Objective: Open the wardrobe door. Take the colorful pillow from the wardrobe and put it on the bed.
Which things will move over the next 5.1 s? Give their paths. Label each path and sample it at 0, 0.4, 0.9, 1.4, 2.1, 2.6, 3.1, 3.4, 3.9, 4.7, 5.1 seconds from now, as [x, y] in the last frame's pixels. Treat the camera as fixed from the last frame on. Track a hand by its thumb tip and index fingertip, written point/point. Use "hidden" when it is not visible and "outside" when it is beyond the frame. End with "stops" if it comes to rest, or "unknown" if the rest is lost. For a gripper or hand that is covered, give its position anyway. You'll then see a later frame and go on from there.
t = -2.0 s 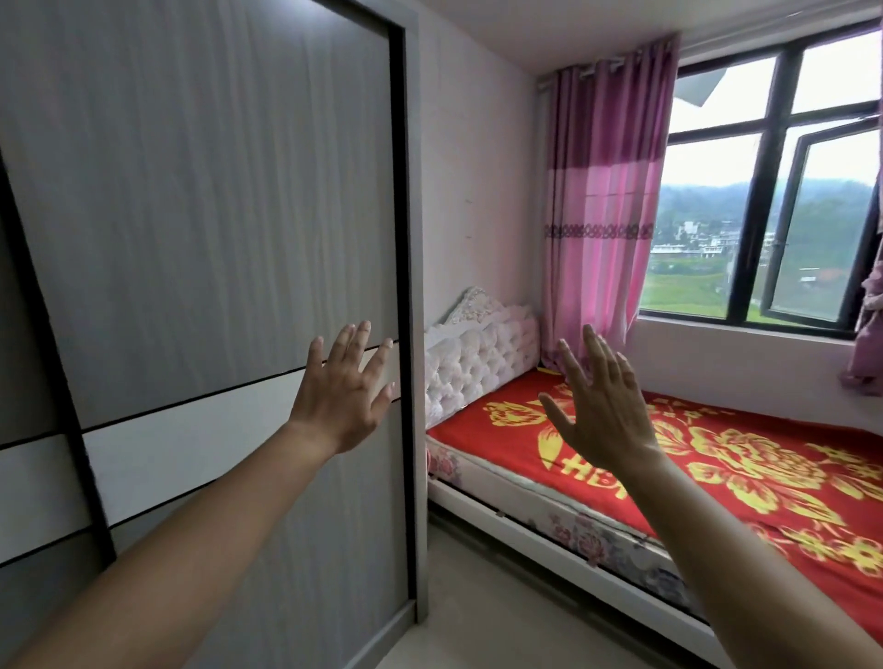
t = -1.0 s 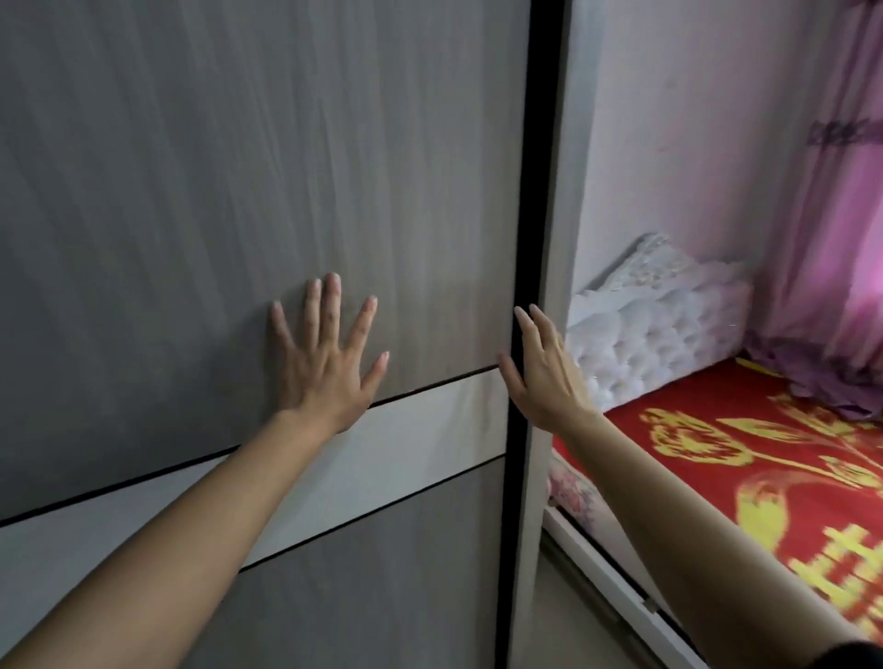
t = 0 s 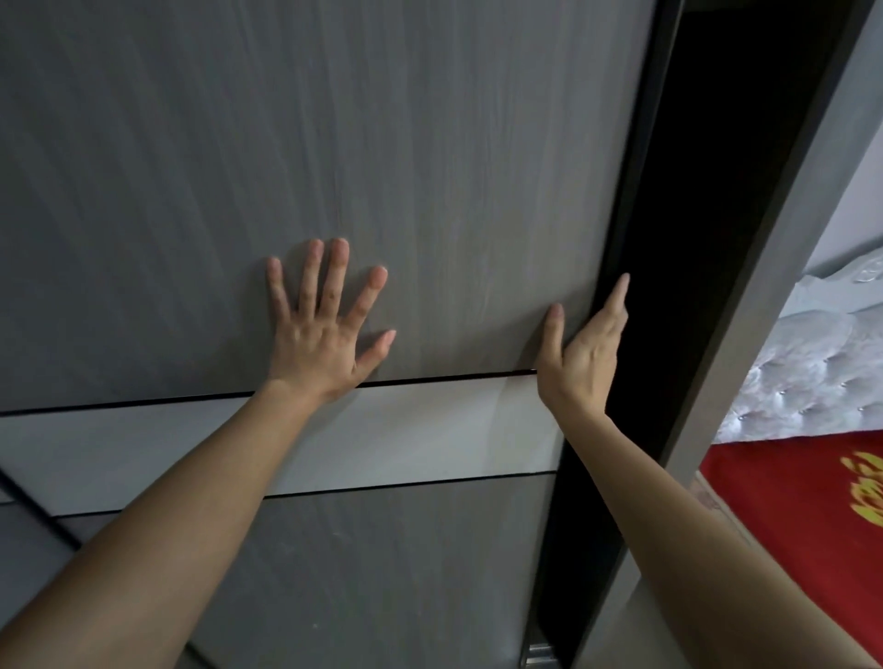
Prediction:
grey sliding wardrobe door: [297, 352] [166, 373] outside outside outside stops
colorful feather-print pillow: hidden [458, 517] [458, 517] [458, 517] [458, 517] [458, 517] [458, 517] [458, 517] [437, 527] [445, 558] [448, 547]
left hand: [390, 329]/[375, 263] [233, 342]/[195, 274] [120, 413]/[107, 342] [31, 432]/[33, 357] [258, 394]/[242, 412] [421, 442]/[409, 453] [411, 457]/[402, 462] [416, 481]/[406, 459] [400, 513]/[401, 497] [397, 538]/[403, 526] [389, 521]/[401, 502]
right hand: [557, 305]/[624, 273] [418, 351]/[458, 316] [278, 442]/[310, 401] [176, 482]/[208, 431] [380, 473]/[380, 470] [497, 470]/[499, 456] [474, 463]/[475, 449] [463, 477]/[467, 445] [456, 517]/[460, 485] [470, 545]/[467, 533] [462, 543]/[465, 512]

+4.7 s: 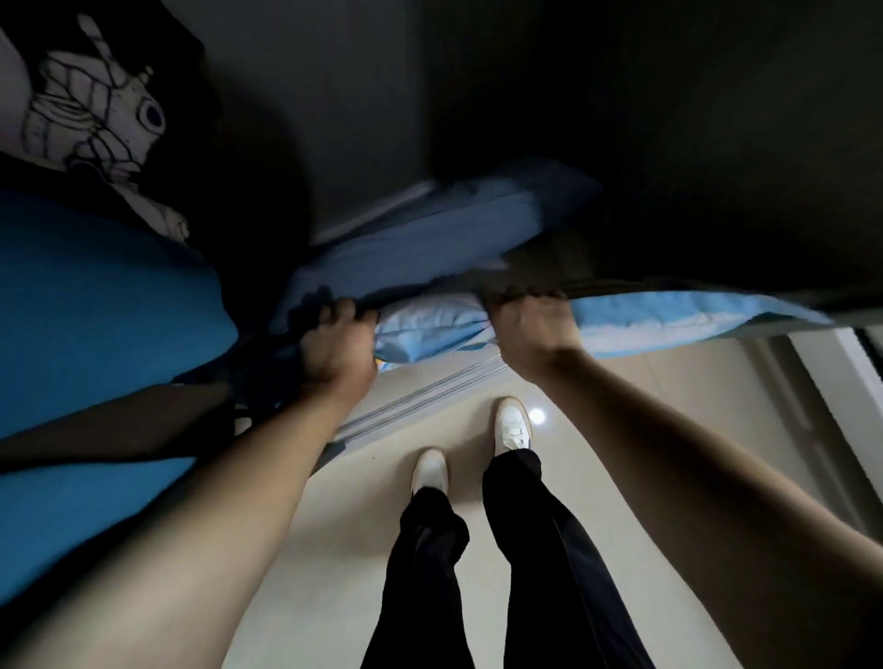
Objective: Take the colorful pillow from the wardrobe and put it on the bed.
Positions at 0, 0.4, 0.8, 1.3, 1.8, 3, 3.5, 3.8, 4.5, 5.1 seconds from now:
colorful feather-print pillow: [448, 327] [464, 339] [512, 399] [665, 644] outside outside outside outside outside outside
left hand: [366, 348]/[367, 322] [342, 362]/[349, 313] [376, 410]/[404, 371] outside unknown
right hand: [507, 324]/[490, 301] [523, 370]/[508, 302] [583, 463]/[579, 386] outside unknown

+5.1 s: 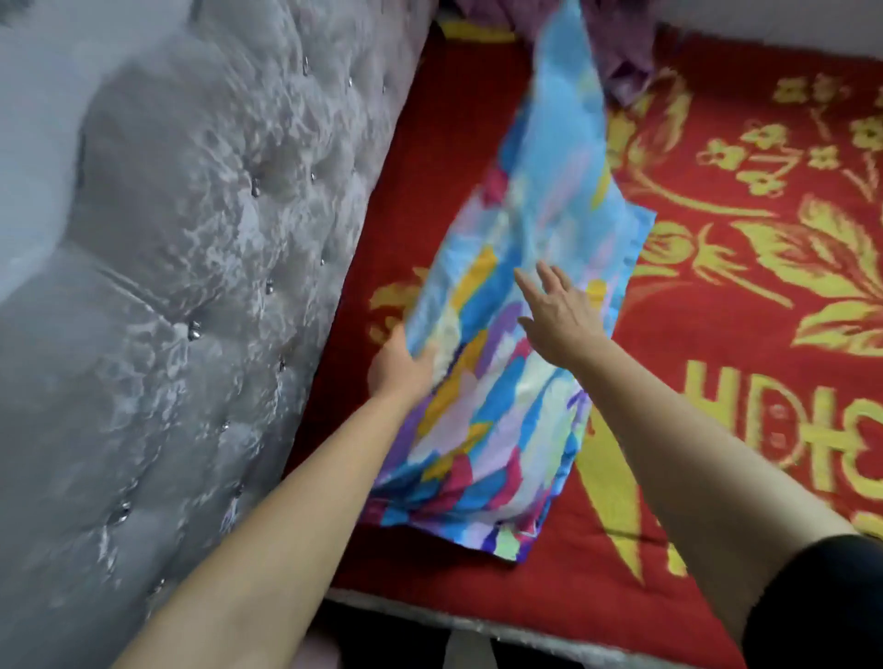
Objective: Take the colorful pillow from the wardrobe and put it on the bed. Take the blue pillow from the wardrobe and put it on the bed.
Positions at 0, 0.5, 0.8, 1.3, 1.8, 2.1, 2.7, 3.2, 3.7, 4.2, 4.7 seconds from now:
colorful feather-print pillow: [504, 331] [471, 335] [475, 328] [467, 300] [457, 303] [455, 318] stops
left hand: [434, 346]/[415, 334] [395, 374]/[385, 358] [372, 347]/[371, 350] [358, 304]/[357, 302] [391, 390]/[370, 363] [400, 380]/[380, 349] unknown
right hand: [523, 320]/[519, 271] [491, 399]/[516, 369] [516, 386]/[574, 382] [536, 337]/[585, 330] [484, 398]/[508, 366] [515, 389]/[543, 347] unknown

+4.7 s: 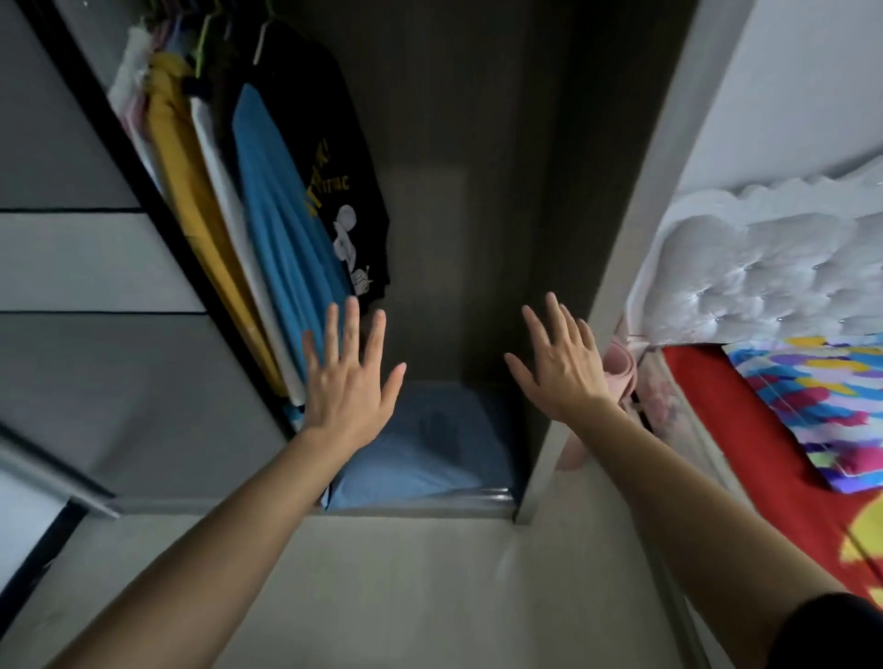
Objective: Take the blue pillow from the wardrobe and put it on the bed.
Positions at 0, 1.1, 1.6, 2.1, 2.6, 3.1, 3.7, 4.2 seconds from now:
plain blue pillow: [414, 444] [414, 444] [414, 444] [427, 455] [422, 454] [427, 466] [492, 521] [683, 628]
left hand: [400, 362]/[373, 311] [409, 418]/[399, 397] [417, 493]/[410, 456] [396, 452]/[400, 444] [404, 469]/[404, 428] [395, 445]/[405, 429] [445, 471]/[475, 458] [667, 561]/[714, 566]
right hand: [510, 353]/[530, 306] [445, 421]/[452, 397] [445, 487]/[449, 454] [445, 473]/[441, 441] [449, 459]/[444, 433] [446, 459]/[446, 432] [515, 526]/[525, 483] outside/[807, 652]

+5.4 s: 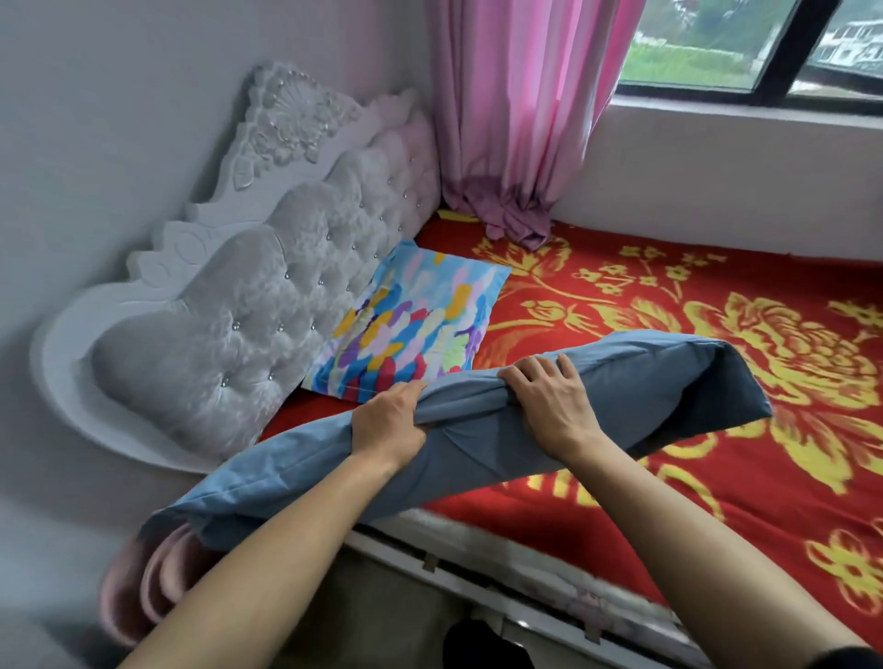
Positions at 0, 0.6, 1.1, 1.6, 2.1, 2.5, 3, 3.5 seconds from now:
plain blue pillow: [469, 435] [441, 304] [422, 273] [417, 306] [423, 308] [412, 290] [409, 296] [407, 301]
left hand: [418, 420]/[427, 380] [404, 300]/[411, 277] [389, 267]/[387, 265] [381, 330]/[375, 317] [376, 284]/[376, 289] [364, 263]/[367, 268] [382, 315]/[374, 302] [379, 328]/[367, 315]
right hand: [524, 392]/[507, 377] [473, 267]/[461, 261] [442, 253]/[450, 239] [419, 338]/[442, 330] [451, 324]/[475, 331] [457, 293]/[478, 293] [422, 328]/[441, 318] [416, 347]/[440, 337]

